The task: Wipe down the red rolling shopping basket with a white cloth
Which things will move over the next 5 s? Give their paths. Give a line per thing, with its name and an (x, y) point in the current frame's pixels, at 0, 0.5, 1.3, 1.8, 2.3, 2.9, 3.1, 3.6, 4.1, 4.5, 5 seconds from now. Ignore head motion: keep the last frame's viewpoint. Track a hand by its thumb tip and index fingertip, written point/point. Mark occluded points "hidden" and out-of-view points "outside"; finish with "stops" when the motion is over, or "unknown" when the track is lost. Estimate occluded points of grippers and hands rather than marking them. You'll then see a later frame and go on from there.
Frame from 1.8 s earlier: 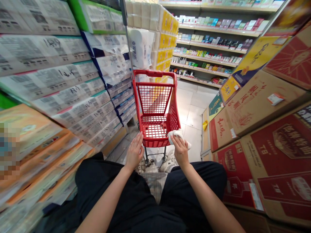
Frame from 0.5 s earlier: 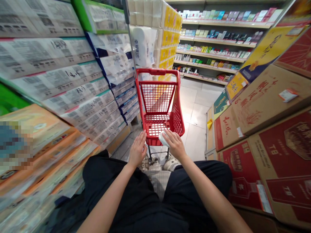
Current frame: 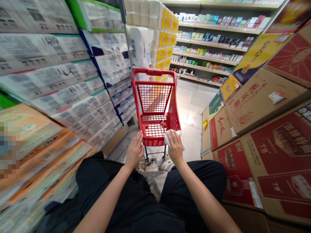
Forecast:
white cloth: (173, 138) (153, 142) (174, 137) (155, 142) (158, 139) (172, 140) (156, 141) (170, 138) (163, 140) (155, 140) (177, 138)
right hand: (170, 143)/(166, 133) (145, 142)/(144, 132) (174, 141)/(170, 133) (145, 142)/(146, 133) (160, 142)/(155, 135) (165, 141)/(164, 132) (149, 142)/(149, 133) (171, 140)/(165, 134) (155, 143)/(154, 133) (154, 143)/(149, 136) (170, 140)/(168, 131)

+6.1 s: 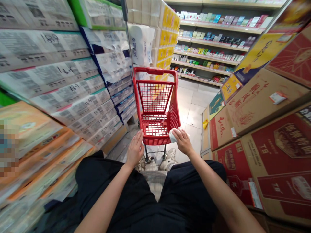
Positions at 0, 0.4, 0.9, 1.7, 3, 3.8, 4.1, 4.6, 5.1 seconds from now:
white cloth: (175, 135) (159, 140) (170, 137) (155, 139) (168, 138) (156, 140) (165, 139) (176, 139) (155, 140)
right hand: (177, 139)/(172, 132) (150, 143)/(149, 133) (172, 141)/(166, 134) (148, 143)/(145, 134) (168, 141)/(162, 134) (146, 143)/(146, 132) (165, 142)/(159, 134) (170, 142)/(167, 132) (149, 142)/(146, 134)

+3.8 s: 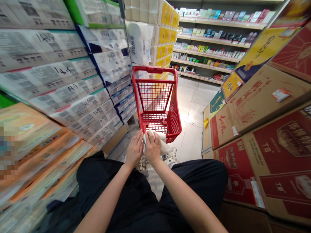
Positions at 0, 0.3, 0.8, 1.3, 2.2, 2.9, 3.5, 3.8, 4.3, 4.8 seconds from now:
white cloth: (155, 140) (165, 138) (176, 138) (155, 140) (160, 140) (176, 134) (154, 139) (174, 135) (168, 139) (166, 137)
right hand: (146, 142)/(145, 132) (165, 142)/(159, 134) (170, 141)/(167, 131) (149, 142)/(145, 134) (151, 142)/(149, 132) (178, 138)/(172, 132) (149, 142)/(145, 133) (175, 138)/(169, 132) (160, 142)/(158, 132) (164, 140)/(158, 133)

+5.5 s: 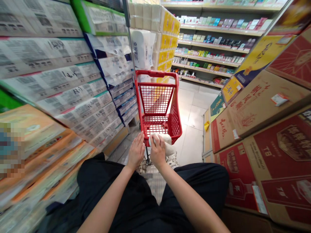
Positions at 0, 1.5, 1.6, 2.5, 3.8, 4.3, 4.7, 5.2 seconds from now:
red rolling shopping basket: (157, 111) (157, 112) (158, 112) (158, 112) (171, 113) (179, 116) (183, 117) (180, 118)
white cloth: (162, 142) (175, 138) (181, 137) (176, 137) (162, 140) (157, 134) (160, 136) (155, 137)
right hand: (153, 145)/(150, 135) (175, 142)/(168, 135) (180, 141)/(173, 135) (176, 141)/(169, 135) (153, 139)/(152, 132) (151, 135)/(147, 128) (154, 138)/(149, 132) (148, 140)/(142, 134)

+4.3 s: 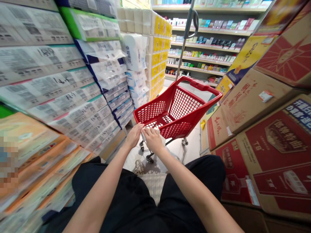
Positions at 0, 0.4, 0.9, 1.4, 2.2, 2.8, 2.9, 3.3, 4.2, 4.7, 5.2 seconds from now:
white cloth: (152, 135) (155, 137) (150, 139) (147, 140) (174, 129) (158, 137) (164, 133) (179, 126) (180, 125) (163, 132) (168, 130)
left hand: (140, 128)/(145, 125) (143, 131)/(146, 126) (137, 132)/(140, 127) (133, 136)/(138, 130) (141, 148)/(146, 138) (140, 151)/(146, 137) (140, 151)/(146, 137) unknown
right hand: (146, 136)/(142, 130) (150, 140)/(144, 134) (144, 141)/(137, 136) (141, 145)/(135, 139) (174, 132)/(167, 128) (155, 143)/(148, 137) (165, 137)/(159, 131) (175, 130)/(170, 123) (178, 129)/(172, 122) (165, 137)/(158, 132) (164, 136)/(158, 130)

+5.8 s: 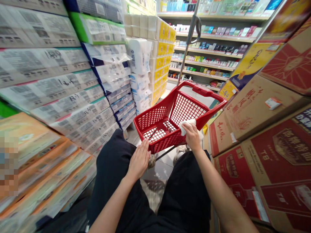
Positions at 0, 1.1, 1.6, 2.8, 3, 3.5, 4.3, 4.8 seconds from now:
white cloth: (188, 127) (177, 133) (171, 136) (161, 141) (178, 131) (161, 143) (174, 136) (173, 134)
right hand: (186, 132)/(179, 125) (175, 139)/(169, 132) (173, 141)/(165, 135) (161, 146)/(154, 140) (179, 136)/(173, 129) (156, 149)/(151, 141) (170, 141)/(165, 133) (175, 139)/(169, 133)

